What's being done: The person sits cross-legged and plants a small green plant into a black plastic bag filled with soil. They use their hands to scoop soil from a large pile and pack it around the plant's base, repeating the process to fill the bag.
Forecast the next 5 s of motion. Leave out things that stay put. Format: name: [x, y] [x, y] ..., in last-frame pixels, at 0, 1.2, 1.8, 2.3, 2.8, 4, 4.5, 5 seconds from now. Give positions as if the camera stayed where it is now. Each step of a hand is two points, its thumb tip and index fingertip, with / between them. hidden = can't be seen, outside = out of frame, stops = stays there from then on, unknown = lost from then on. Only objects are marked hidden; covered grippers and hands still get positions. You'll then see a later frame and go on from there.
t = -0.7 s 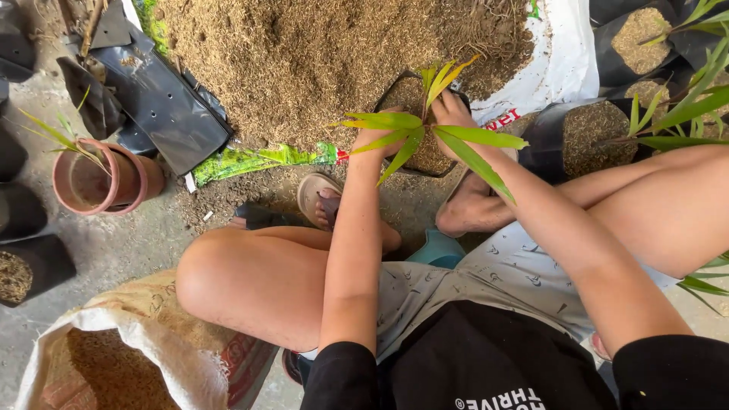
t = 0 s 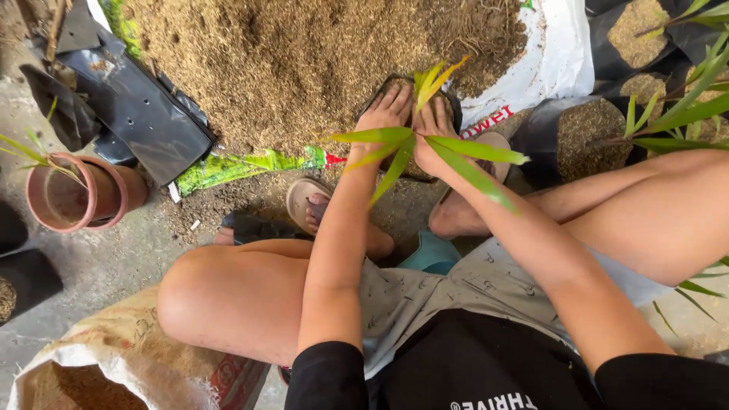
black soil bag with palm seedling: [412, 129] [416, 125] [412, 123] [414, 123] [414, 124] [617, 8] [597, 27] [598, 27]
left hand: [409, 130]/[412, 99] [400, 122]/[411, 99] [392, 181]/[400, 151] [409, 185]/[418, 172] [367, 141]/[345, 138] [532, 37]/[513, 60] [540, 44]/[533, 65] [536, 40]/[528, 54]
right hand: [419, 135]/[416, 106] [425, 132]/[422, 102] [426, 175]/[405, 167] [425, 150]/[423, 153] [457, 102]/[478, 132] unknown

